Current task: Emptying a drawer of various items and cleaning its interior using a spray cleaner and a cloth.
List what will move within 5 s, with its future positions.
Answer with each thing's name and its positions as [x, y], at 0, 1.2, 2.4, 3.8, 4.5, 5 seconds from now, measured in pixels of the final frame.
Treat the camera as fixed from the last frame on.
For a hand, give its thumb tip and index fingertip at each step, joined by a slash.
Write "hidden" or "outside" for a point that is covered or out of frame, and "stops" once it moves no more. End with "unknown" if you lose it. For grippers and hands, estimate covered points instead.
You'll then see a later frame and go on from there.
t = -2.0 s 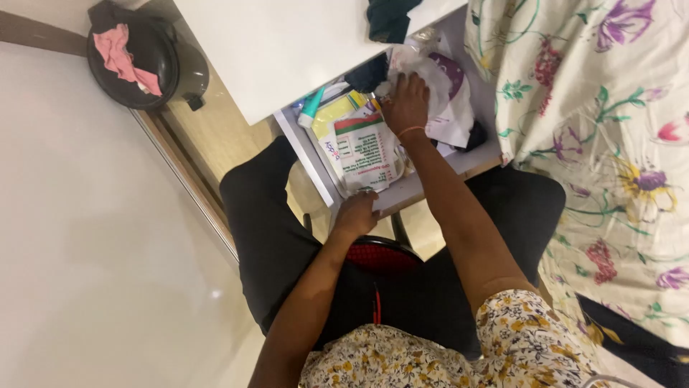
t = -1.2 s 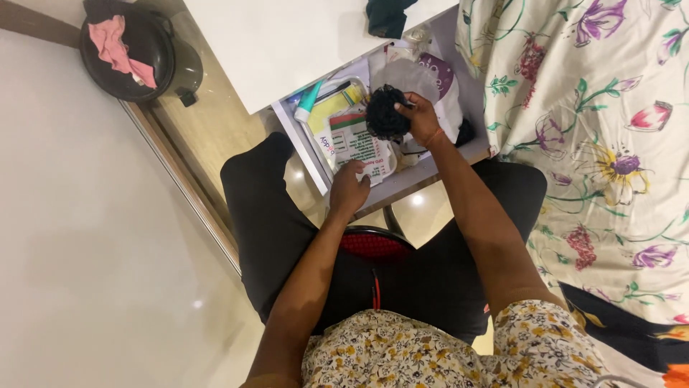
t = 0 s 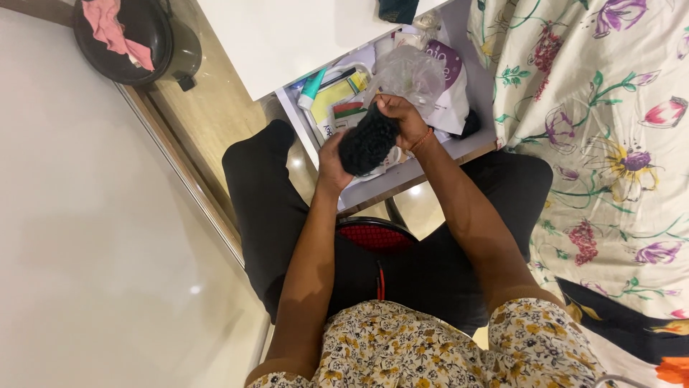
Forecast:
black frilly hair bun: [368, 141] [371, 141] [377, 118] [363, 132] [404, 157] [371, 121]
left hand: [337, 132]/[349, 128] [339, 134]/[364, 106] [366, 125]/[355, 89] [341, 120]/[355, 114] [371, 158]/[381, 129] [352, 117]/[356, 99]
right hand: [379, 99]/[375, 107] [396, 116]/[384, 100] [389, 125]/[391, 114] [385, 133]/[390, 118] [445, 156]/[444, 145] [387, 122]/[394, 101]

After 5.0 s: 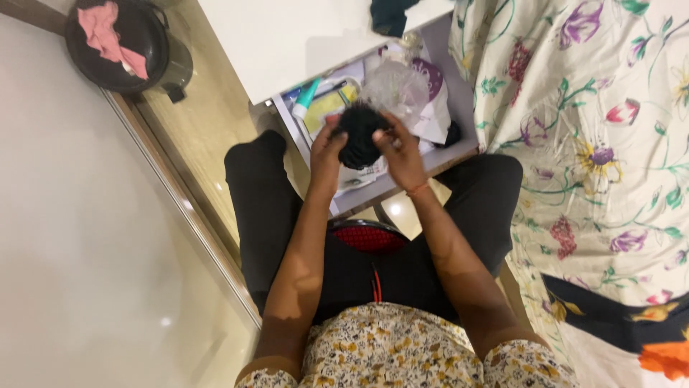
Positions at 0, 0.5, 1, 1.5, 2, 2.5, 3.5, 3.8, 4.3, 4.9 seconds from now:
black frilly hair bun: [361, 136] [361, 134] [351, 135] [337, 134] [317, 119] [326, 123] [342, 135] [341, 135] [342, 132] [361, 171]
white bag with purple logo: [432, 97] [432, 97] [432, 97] [432, 97] [432, 97] [432, 97] [411, 70] [405, 78] [404, 107] [427, 148]
clear plastic bag: [395, 87] [395, 87] [382, 77] [369, 128] [389, 117] stops
left hand: [342, 132]/[345, 116] [347, 136]/[343, 130] [343, 147]/[330, 132] [344, 150]/[336, 138] [341, 148]/[331, 137] [343, 141]/[336, 130] [345, 163]/[339, 150] [346, 165]/[332, 141] [346, 167]/[327, 131] [386, 154]/[367, 128]
right hand: [377, 137]/[382, 116] [354, 138]/[362, 124] [368, 98]/[387, 60] [366, 111]/[379, 107] [381, 34]/[386, 18] [372, 65]/[370, 56] [400, 97]/[410, 82] [397, 103]/[418, 58] [398, 121]/[405, 97] [447, 131]/[449, 118]

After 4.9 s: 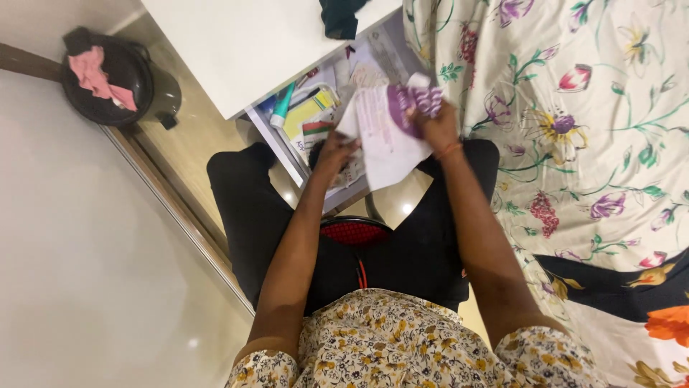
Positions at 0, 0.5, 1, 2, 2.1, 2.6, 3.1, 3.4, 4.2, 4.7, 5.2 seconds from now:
white bag with purple logo: [390, 129] [328, 171] [334, 190] [315, 167] [311, 167] [306, 170] [270, 179] [242, 174] [267, 191] [292, 180] [304, 178]
left hand: [358, 142]/[339, 120] [318, 155]/[316, 147] [280, 142]/[275, 137] [315, 175]/[308, 161] [313, 173]/[312, 165] [321, 195]/[320, 160] [248, 229]/[237, 197] [249, 242]/[226, 203] [226, 187]/[232, 175] [239, 163]/[241, 154] [250, 139]/[245, 122]
right hand: [412, 111]/[413, 98] [318, 185]/[316, 162] [358, 151]/[360, 139] [326, 153]/[315, 154] [318, 152]/[307, 152] [316, 205]/[300, 169] [320, 152]/[304, 133] [282, 169]/[277, 144] [306, 198]/[291, 175] [331, 112]/[302, 105] [314, 120]/[302, 109]

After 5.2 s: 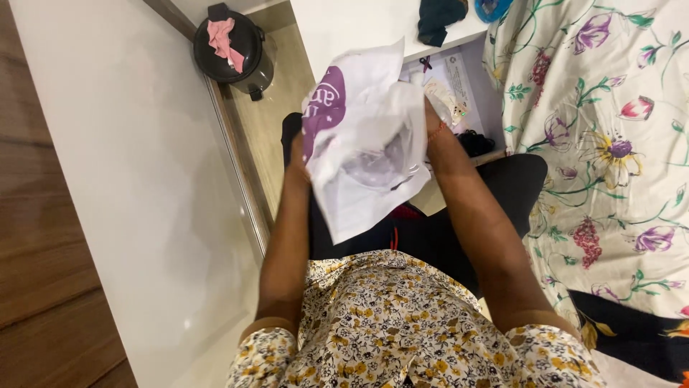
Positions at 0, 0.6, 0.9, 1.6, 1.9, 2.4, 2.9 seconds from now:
white bag with purple logo: [364, 140] [357, 123] [361, 133] [341, 131] [328, 127] [323, 105] [339, 100]
left hand: [319, 107]/[319, 93] [343, 116]/[317, 96] [309, 122]/[301, 106] [310, 119]/[310, 111] [306, 116]/[296, 105] [294, 81]/[274, 67] [325, 91]/[319, 78]
right hand: [382, 99]/[373, 90] [368, 113]/[374, 94] [404, 99]/[403, 88] [336, 156]/[321, 131] [377, 135]/[381, 120] [394, 110]/[384, 75] [364, 109]/[359, 97]

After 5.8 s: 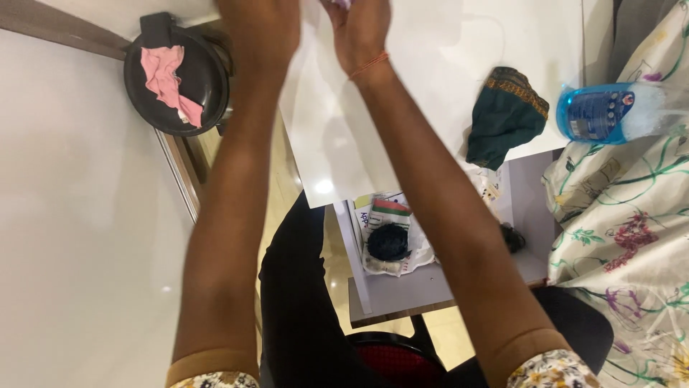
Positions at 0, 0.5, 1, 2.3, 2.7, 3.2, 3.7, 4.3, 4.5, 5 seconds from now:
black frilly hair bun: [388, 242] [388, 242] [388, 242] [408, 240] [338, 139] [326, 84] stops
white bag with purple logo: hidden [318, 19] hidden [340, 27] stops
teal tube: [378, 279] [378, 279] [378, 279] [378, 279] [378, 279] [378, 279] [378, 279] [381, 210] [385, 206] [456, 335]
printed pharmacy paper bag: [390, 228] [390, 228] [390, 228] [390, 228] [390, 228] [390, 228] [381, 232] [398, 245] stops

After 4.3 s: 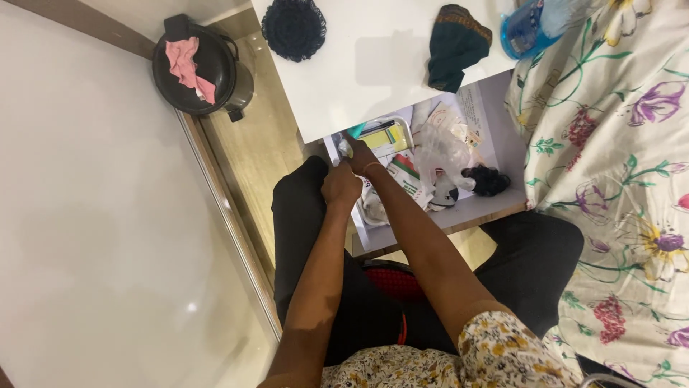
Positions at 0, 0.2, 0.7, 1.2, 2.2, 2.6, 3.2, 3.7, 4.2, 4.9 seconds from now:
clear plastic bag: [442, 149] [442, 149] [442, 149] [442, 149] [442, 149] [442, 149] [442, 149] [442, 149] [442, 149] [444, 177]
teal tube: [352, 136] [361, 139] [385, 160] [332, 10] hidden hidden hidden [342, 3] hidden hidden
small jar with blue lid: hidden hidden hidden hidden hidden hidden [396, 113] [375, 0] hidden hidden
printed pharmacy paper bag: [401, 183] [401, 183] [401, 183] [401, 183] [401, 183] [401, 183] [401, 183] [401, 183] [387, 191] [393, 190]
left hand: [354, 180]/[348, 171] [353, 179]/[346, 170] [359, 150]/[364, 138] [332, 146]/[325, 122] [348, 199]/[346, 197] [346, 193]/[339, 190] [359, 170]/[352, 166] [362, 167]/[359, 158] [364, 171]/[358, 164] [379, 189]/[375, 177]
right hand: [344, 159]/[348, 130] [354, 157]/[355, 148] [385, 173]/[383, 150] [343, 38]/[351, 22] [351, 167]/[354, 153] [333, 148]/[336, 135] [389, 131]/[405, 111] [372, 43]/[387, 4] [396, 158]/[391, 153] [411, 202]/[414, 192]

